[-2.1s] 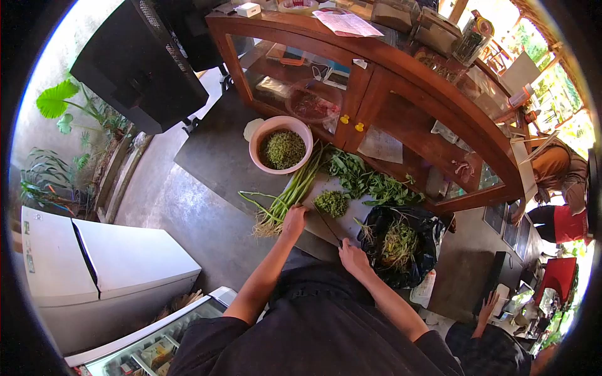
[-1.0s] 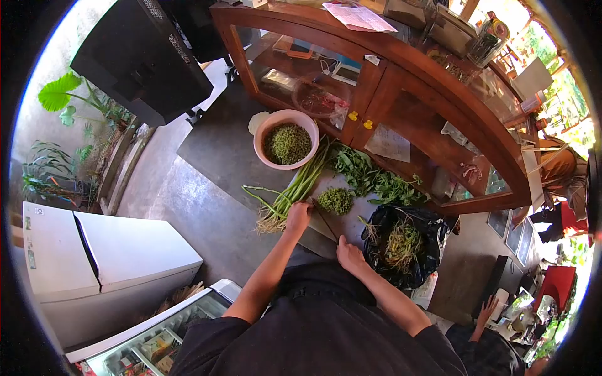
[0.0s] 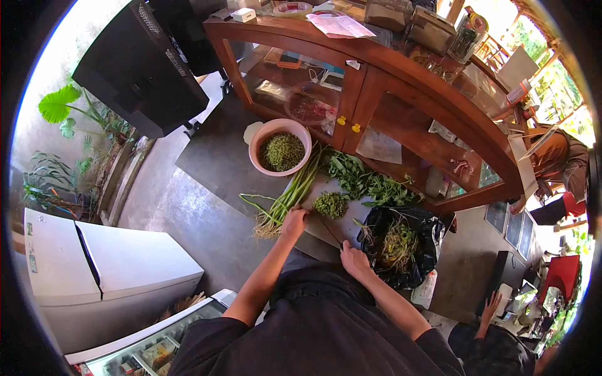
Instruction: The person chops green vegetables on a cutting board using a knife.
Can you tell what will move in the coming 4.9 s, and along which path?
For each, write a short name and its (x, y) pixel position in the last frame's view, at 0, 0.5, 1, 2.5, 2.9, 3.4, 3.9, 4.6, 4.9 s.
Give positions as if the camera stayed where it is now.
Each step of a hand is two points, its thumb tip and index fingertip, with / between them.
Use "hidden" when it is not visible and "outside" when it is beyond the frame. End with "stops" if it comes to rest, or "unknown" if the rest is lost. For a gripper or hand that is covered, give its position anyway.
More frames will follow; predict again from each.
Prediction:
right hand: (342, 250)/(349, 246) (340, 251)/(347, 246) (335, 247)/(338, 234) (340, 252)/(347, 246) (336, 252)/(343, 245) (340, 254)/(345, 250) (341, 254)/(344, 244) stops

